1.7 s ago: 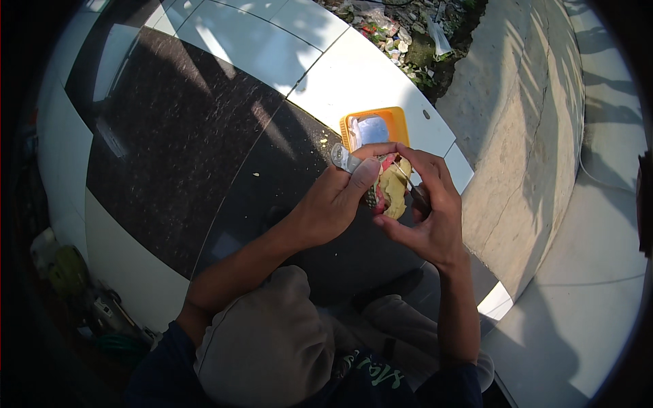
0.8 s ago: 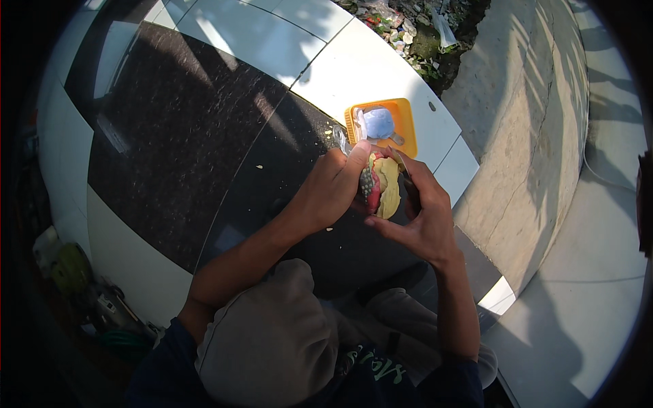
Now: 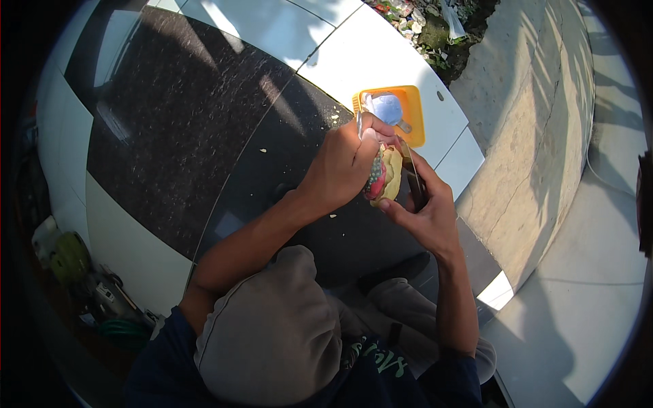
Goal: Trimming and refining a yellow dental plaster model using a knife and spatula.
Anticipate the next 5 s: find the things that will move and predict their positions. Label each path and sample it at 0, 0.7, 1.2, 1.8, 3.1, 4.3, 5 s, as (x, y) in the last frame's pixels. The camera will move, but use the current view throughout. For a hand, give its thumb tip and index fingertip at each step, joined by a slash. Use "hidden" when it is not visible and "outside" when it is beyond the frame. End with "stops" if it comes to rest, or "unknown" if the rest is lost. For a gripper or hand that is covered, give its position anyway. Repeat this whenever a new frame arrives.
yellow dental plaster model: (392, 174) (412, 156) (409, 154) (416, 158) (430, 182) (431, 189) (431, 191)
metal impression tray with red mold: (375, 173) (386, 156) (381, 151) (386, 151) (305, 122) (302, 113) (302, 113)
dark-handled knife: (414, 177) (418, 167) (417, 163) (430, 167) (435, 159) (443, 161) (449, 159)
left hand: (373, 131)/(390, 138) (384, 150)/(399, 127) (369, 145)/(392, 122) (380, 133)/(400, 125) (306, 112)/(298, 107) (390, 163)/(409, 130) (384, 170)/(410, 144)
right hand: (379, 205)/(399, 147) (389, 175)/(388, 171) (389, 173)/(387, 171) (407, 173)/(404, 166) (448, 178)/(420, 167) (457, 180)/(414, 155) (460, 181)/(416, 152)

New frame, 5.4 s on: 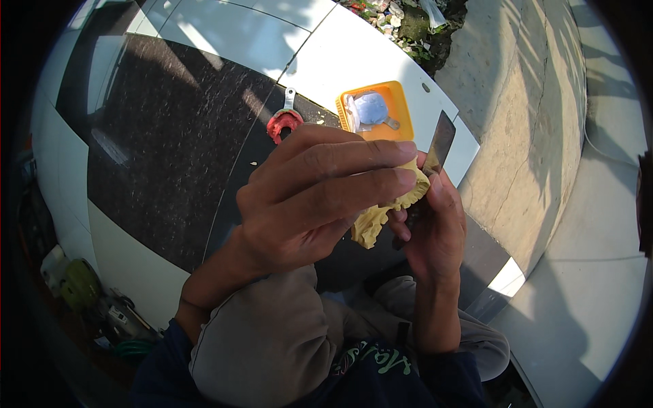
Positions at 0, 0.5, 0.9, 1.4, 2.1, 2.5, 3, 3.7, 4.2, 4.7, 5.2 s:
yellow dental plaster model: (388, 207) (352, 197) (363, 183) (367, 183) (367, 183) hidden hidden hidden hidden hidden hidden
dark-handled knife: (439, 151) (374, 201) (387, 189) (404, 179) outside hidden hidden hidden hidden hidden hidden
left hand: (373, 188)/(403, 170) (325, 189)/(330, 165) (300, 152)/(295, 132) (258, 215)/(254, 213) outside unknown
right hand: (444, 172)/(397, 150) (363, 196)/(367, 188) (375, 185)/(382, 177) (406, 188)/(425, 175) unknown

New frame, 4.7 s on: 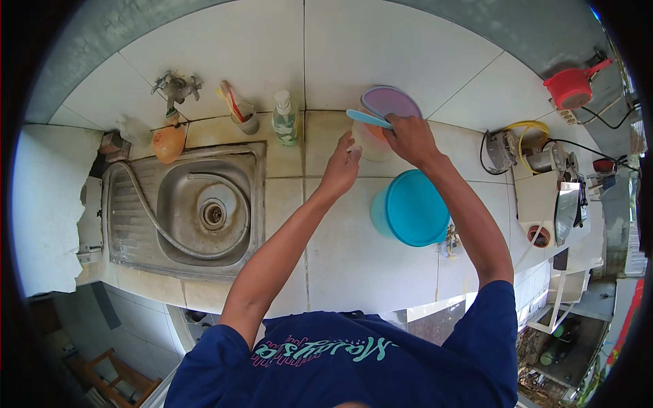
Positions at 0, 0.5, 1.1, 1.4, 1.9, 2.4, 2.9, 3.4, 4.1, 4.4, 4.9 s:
blue plastic spatula: (373, 120) (432, 245) (378, 132) (368, 138) (383, 137) (355, 176) (397, 141) (259, 172) (199, 221) (182, 263) (178, 258)
round purple lid: (392, 105) (431, 191) (423, 193) stops
left hand: (361, 150)/(351, 135) (374, 143)/(353, 126) (327, 205)/(314, 183) (306, 223)/(297, 203) (297, 200)/(293, 188) (284, 138)/(333, 121) (253, 159)/(302, 138) (170, 264)/(188, 243) (145, 267)/(158, 239) (148, 247)/(168, 215) unknown
right hand: (387, 130)/(391, 127) (441, 225)/(440, 203) (391, 137)/(392, 139) (385, 143)/(387, 146) (399, 144)/(392, 138) (390, 189)/(373, 166) (414, 169)/(408, 144) (279, 175)/(269, 160) (217, 223)/(208, 216) (210, 269)/(188, 260) (205, 272)/(191, 260)

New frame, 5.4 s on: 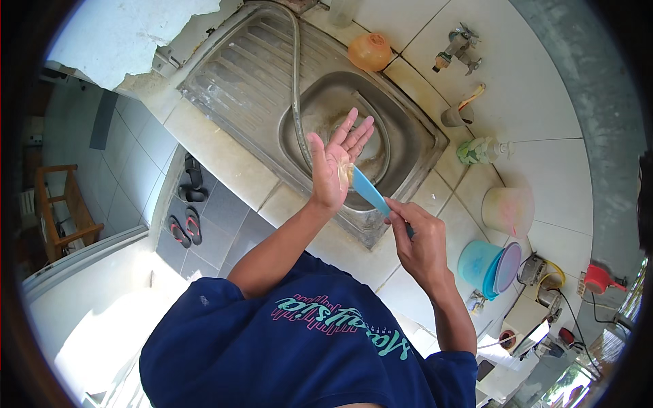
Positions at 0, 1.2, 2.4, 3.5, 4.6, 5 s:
blue plastic spatula: (371, 195) (396, 285) (377, 359) (374, 355) (367, 355) (354, 372)
round purple lid: (508, 266) (508, 266) (510, 217) (519, 205) (527, 225) (527, 225)
left hand: (306, 129)/(358, 113) (447, 25)/(438, 11) (505, 183)/(502, 173) (510, 184)/(517, 166) (521, 224)/(534, 223) (486, 304)/(487, 311)
right hand: (394, 218)/(387, 200) (391, 295)/(394, 292) (369, 363)/(368, 360) (367, 359)/(366, 356) (359, 358)/(358, 356) (346, 374)/(342, 372)

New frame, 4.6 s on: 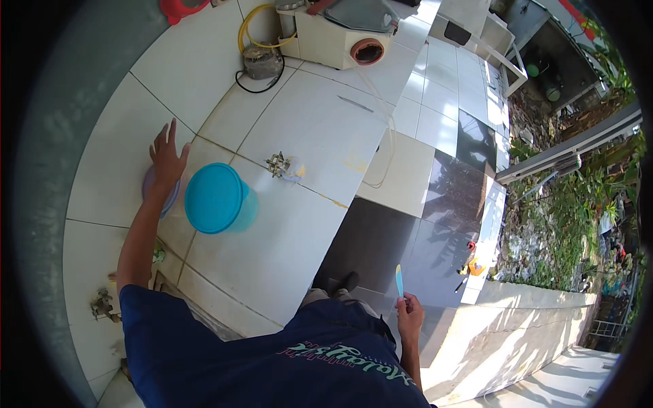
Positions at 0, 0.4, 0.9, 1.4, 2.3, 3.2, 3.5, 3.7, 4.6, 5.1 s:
yellow dental plaster model: (462, 270) (462, 270) (462, 270) (462, 270) (463, 272) (452, 276) (455, 269) (464, 259) (472, 256) (473, 256)
blue plastic spatula: (400, 285) (426, 288) (533, 250) (545, 264) (473, 272) stops
slim metal carving knife: (355, 103) (351, 102) (416, 153) (457, 192) (480, 259) (473, 284) (483, 282) (485, 280) (484, 274) (484, 273)
left hand: (189, 150)/(184, 130) (331, 107)/(344, 98) (308, 111)/(303, 107) (442, 188)/(440, 185) (472, 258)/(471, 259) (459, 273)/(462, 270) (463, 268)/(464, 267) (475, 259)/(474, 259) (485, 254)/(481, 254) (485, 253)/(482, 254)
right hand: (400, 298)/(402, 295) (433, 301)/(433, 300) (548, 260)/(540, 254) (556, 264)/(549, 266) (468, 273)/(474, 272) (469, 287)/(468, 290) (480, 284)/(481, 286) (483, 278)/(483, 279) (480, 269)/(480, 270) (480, 269)/(480, 270)

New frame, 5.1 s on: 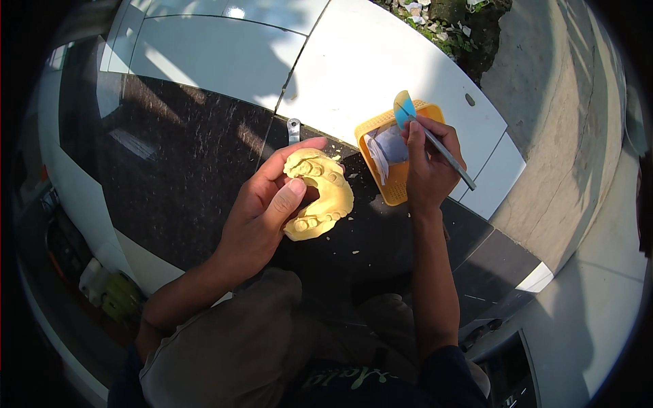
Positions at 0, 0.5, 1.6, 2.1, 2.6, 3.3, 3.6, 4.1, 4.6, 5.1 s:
yellow dental plaster model: (323, 194) (323, 193) (333, 215) (333, 263) (366, 270) (361, 309) (355, 315) (354, 333) stops
slim metal carving knife: (443, 151) (443, 149) (434, 335) (423, 379) (449, 335) (428, 387) (415, 399) (408, 397) (405, 396) (414, 398)
left hand: (304, 177)/(319, 147) (303, 178)/(318, 146) (315, 251)/(326, 170) (338, 309)/(337, 263) (323, 306)/(340, 186) (309, 353)/(353, 238) (308, 360)/(356, 247) (315, 368)/(354, 267) (308, 372)/(351, 265) (303, 371)/(358, 270)
right hand: (413, 124)/(418, 119) (415, 123)/(419, 118) (403, 314)/(421, 284) (391, 357)/(416, 336) (390, 295)/(425, 272) (400, 372)/(434, 348) (382, 375)/(420, 361) (373, 367)/(403, 364) (369, 365)/(399, 363) (370, 368)/(408, 365)

